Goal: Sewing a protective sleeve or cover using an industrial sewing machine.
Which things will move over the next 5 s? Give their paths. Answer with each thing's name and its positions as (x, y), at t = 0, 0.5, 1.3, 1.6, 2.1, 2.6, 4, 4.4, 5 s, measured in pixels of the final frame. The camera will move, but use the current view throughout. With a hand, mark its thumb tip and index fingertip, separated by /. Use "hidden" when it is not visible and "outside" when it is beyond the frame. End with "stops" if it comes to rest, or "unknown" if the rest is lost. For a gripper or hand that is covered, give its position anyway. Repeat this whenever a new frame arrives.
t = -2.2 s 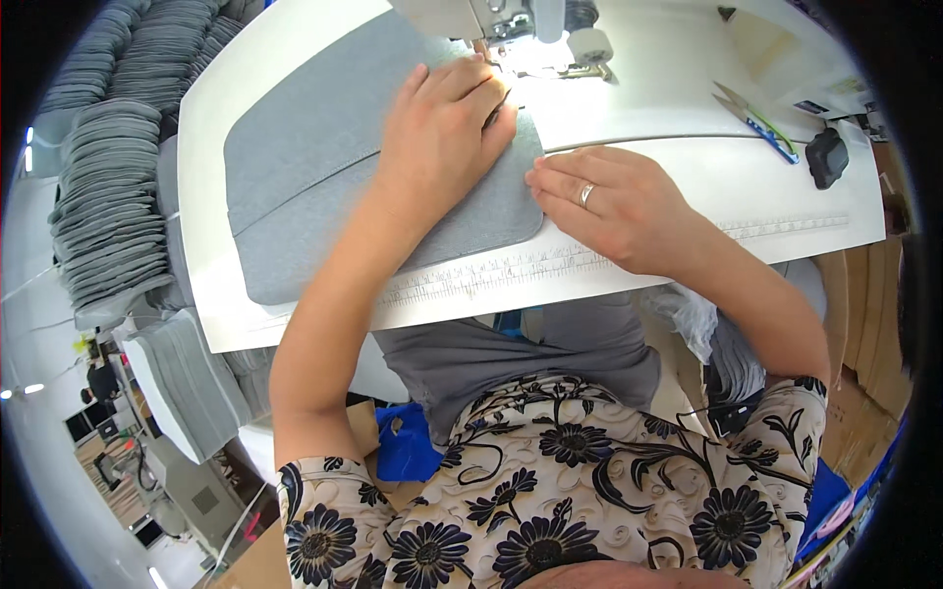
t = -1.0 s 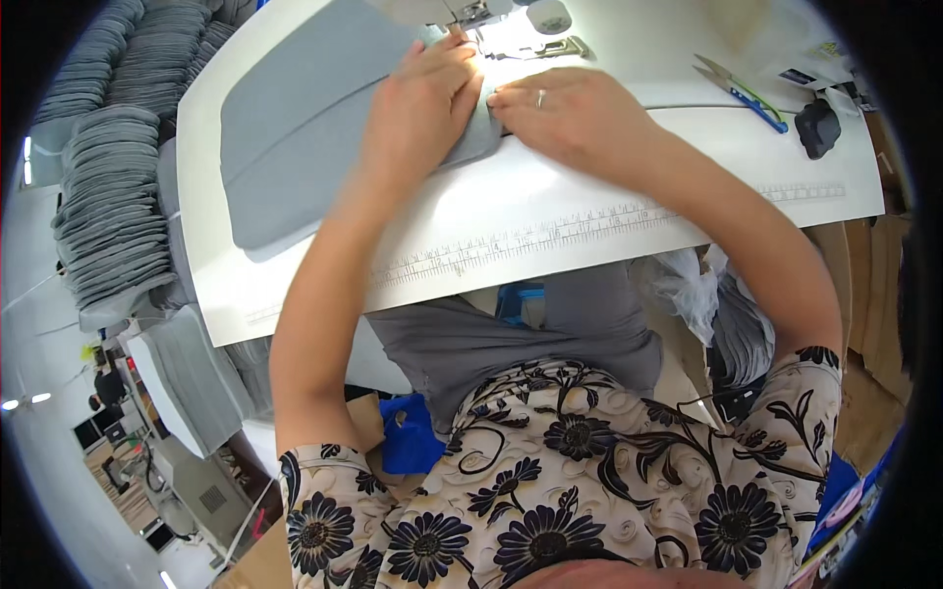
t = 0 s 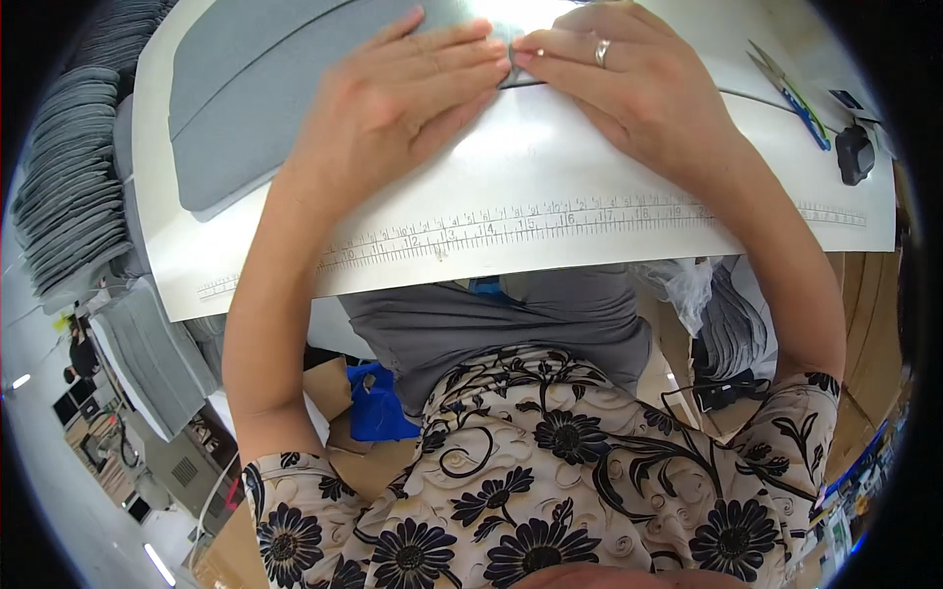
gray layered fabric sleeve: (306, 47) (280, 28) (296, 17) (295, 29) (278, 76) (292, 78) (300, 81) (302, 107) (310, 138)
left hand: (478, 88)/(511, 62) (465, 26)/(470, 0) (448, 31)/(488, 6) (463, 35)/(500, 12) (446, 22)/(445, 17) (468, 4)/outside (457, 11)/(456, 4) (459, 25)/(442, 20) (462, 5)/outside
right hand: (559, 84)/(539, 65) (555, 34)/(533, 14) (552, 50)/(515, 22) (566, 53)/(525, 21) (553, 30)/(529, 11) (450, 130)/(443, 91) (476, 105)/(488, 52) (496, 103)/(490, 49) (495, 92)/(493, 32)

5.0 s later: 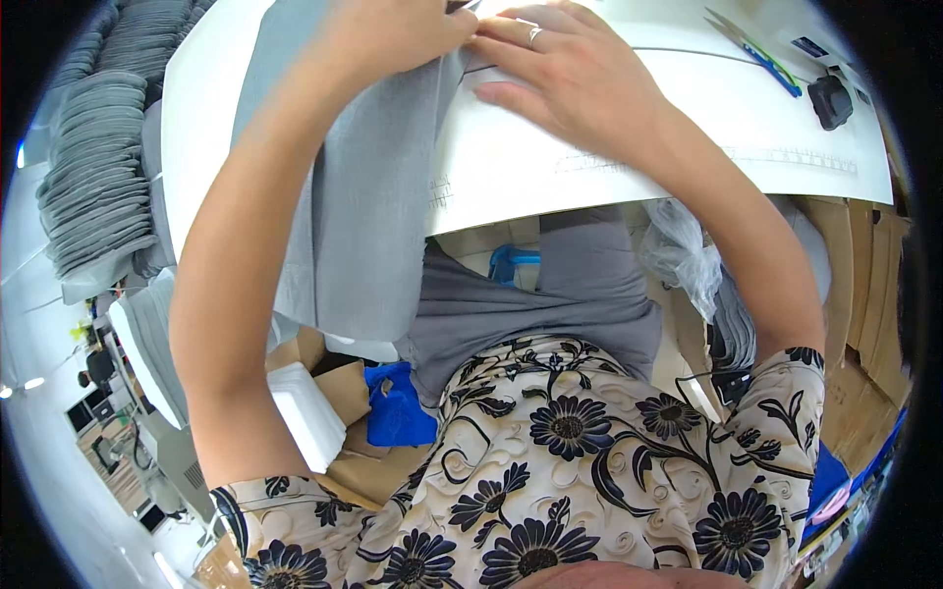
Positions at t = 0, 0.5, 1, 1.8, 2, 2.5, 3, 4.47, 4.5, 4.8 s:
gray layered fabric sleeve: (332, 133) (363, 143) (400, 163) (381, 127) (386, 135) (394, 161) (391, 158) (404, 149) (406, 148) (391, 127)
left hand: (457, 17)/(441, 12) (503, 39)/(485, 34) (506, 52)/(480, 51) (503, 201)/(484, 137) (491, 258)/(497, 209) (495, 272)/(512, 251) (487, 274)/(504, 260) (502, 58)/(488, 22) (503, 68)/(490, 30) (526, 158)/(511, 97)
right hand: (488, 88)/(484, 38) (521, 71)/(515, 36) (533, 69)/(546, 59) (499, 204)/(479, 220) (504, 220)/(481, 222) (528, 238)/(507, 253) (539, 248)/(536, 238) (587, 284)/(583, 268) (587, 282)/(583, 266) (588, 268)/(577, 243)

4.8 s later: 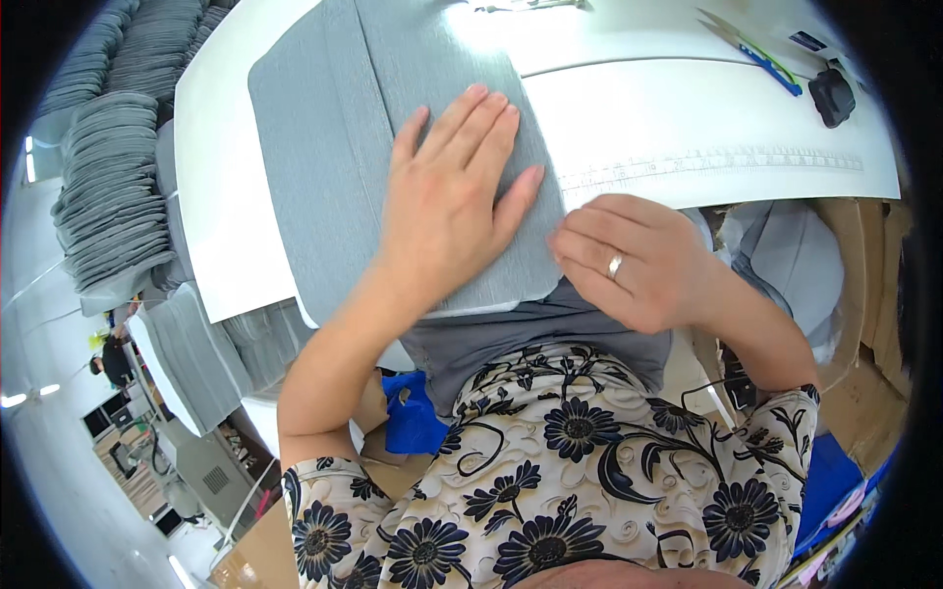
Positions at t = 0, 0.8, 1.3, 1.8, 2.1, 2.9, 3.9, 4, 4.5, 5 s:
gray layered fabric sleeve: (401, 147) (371, 52) (373, 54) (375, 51) (344, 43) (342, 95) (337, 84) (338, 85) (353, 128) (371, 145)
left hand: (531, 171)/(514, 113) (494, 75)/(479, 39) (477, 114)/(499, 86) (472, 103)/(504, 74) (465, 49)/(469, 38) (466, 72)/(457, 51) (454, 43)/(450, 25) (448, 40)/(449, 23) (483, 59)/(483, 51) (500, 55)/(484, 59)
right hand: (595, 277)/(583, 253) (519, 94)/(525, 79) (546, 86)/(527, 69) (552, 92)/(519, 71) (532, 52)/(513, 32) (541, 40)/(524, 28) (411, 212)/(414, 144) (409, 211)/(410, 143) (467, 214)/(470, 172) (531, 182)/(525, 167)

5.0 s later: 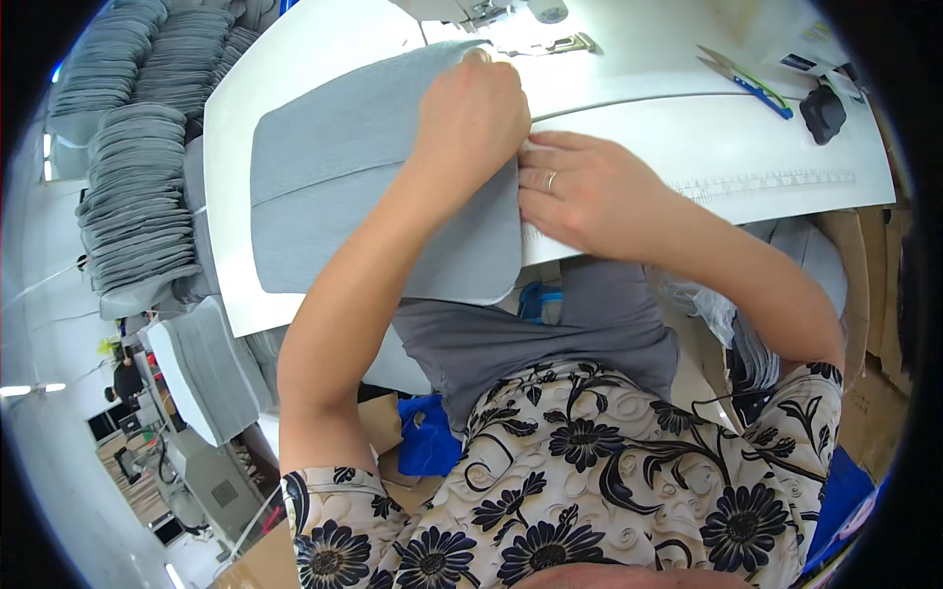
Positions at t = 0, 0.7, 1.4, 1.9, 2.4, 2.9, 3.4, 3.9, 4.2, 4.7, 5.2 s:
gray layered fabric sleeve: (390, 174) (379, 157) (387, 160) (394, 167) (398, 168) (397, 174) (412, 178) (400, 153) (395, 138) (393, 141) (395, 148)
left hand: (510, 88)/(495, 92) (489, 251)/(489, 194) (482, 245)/(491, 226) (483, 259)/(494, 245) (487, 214)/(497, 193) (500, 124)/(506, 98) (528, 118)/(521, 99) (515, 114)/(502, 82) (521, 233)/(527, 178) (501, 167)/(496, 133) (519, 149)/(487, 112)
right hand: (540, 210)/(534, 195) (537, 236)/(527, 217) (548, 214)/(536, 193) (539, 179)/(539, 147) (546, 194)/(546, 150) (538, 180)/(536, 139) (569, 153)/(552, 123) (564, 152)/(553, 127) (580, 214)/(566, 197) (572, 221)/(551, 201) (530, 118)/(516, 109)

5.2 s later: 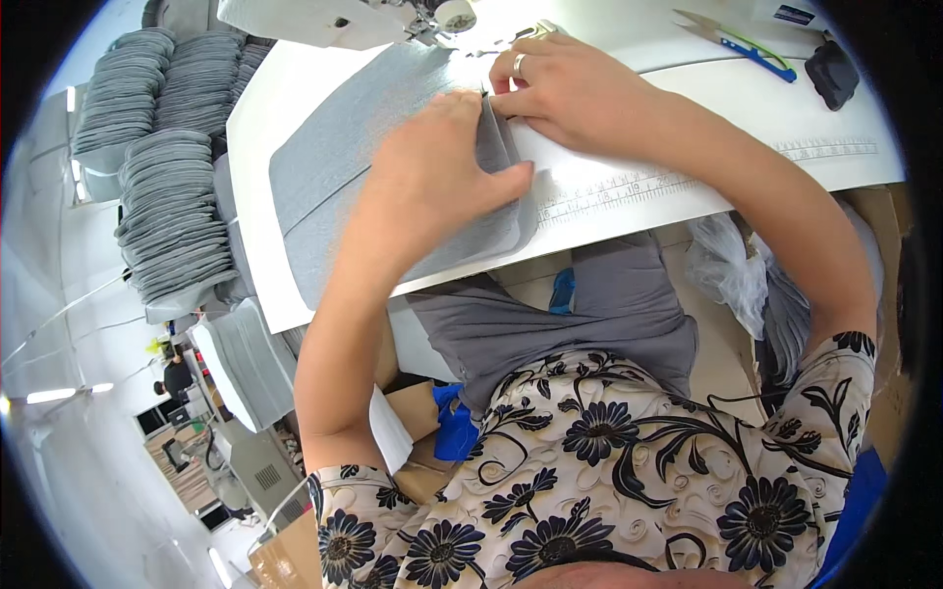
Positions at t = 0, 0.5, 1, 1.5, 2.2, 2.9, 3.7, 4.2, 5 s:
gray layered fabric sleeve: (392, 159) (384, 168) (394, 161) (392, 157) (378, 148) (375, 144) (368, 113) (361, 111) (358, 117)
left hand: (507, 147)/(475, 114) (475, 125)/(479, 101) (499, 116)/(492, 105) (502, 106)/(493, 103) (483, 103)/(482, 84) (504, 182)/(515, 148) (491, 128)/(500, 101) (489, 142)/(495, 111) (483, 153)/(496, 125)
right hand: (519, 114)/(506, 106) (523, 107)/(512, 99) (537, 83)/(520, 76) (539, 81)/(521, 73) (536, 88)/(516, 80) (565, 181)/(541, 162) (544, 130)/(525, 108) (536, 126)/(529, 115) (538, 122)/(511, 113)

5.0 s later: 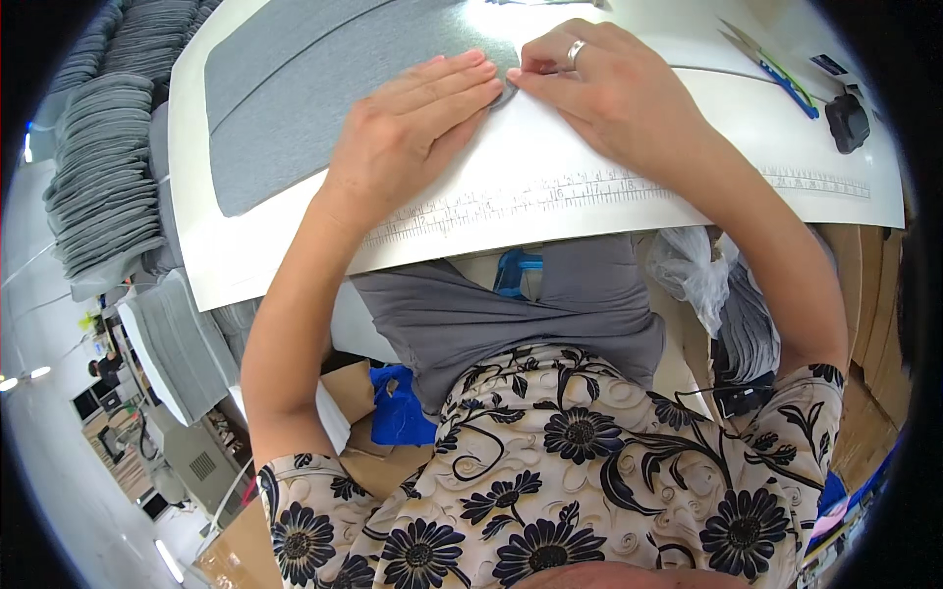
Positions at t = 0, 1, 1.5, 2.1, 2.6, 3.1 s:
gray layered fabric sleeve: (333, 52) (307, 27) (310, 35) (310, 106) (305, 125) (309, 118)
left hand: (474, 114)/(497, 85) (464, 31)/(480, 5) (465, 44)/(487, 24) (470, 46)/(466, 33) (457, 33)/(459, 17) (456, 39)/(458, 15)
right hand: (549, 91)/(521, 75) (541, 50)/(496, 34) (556, 48)/(519, 31) (566, 10)/outside (523, 74)/(498, 60) (463, 136)/(447, 99)

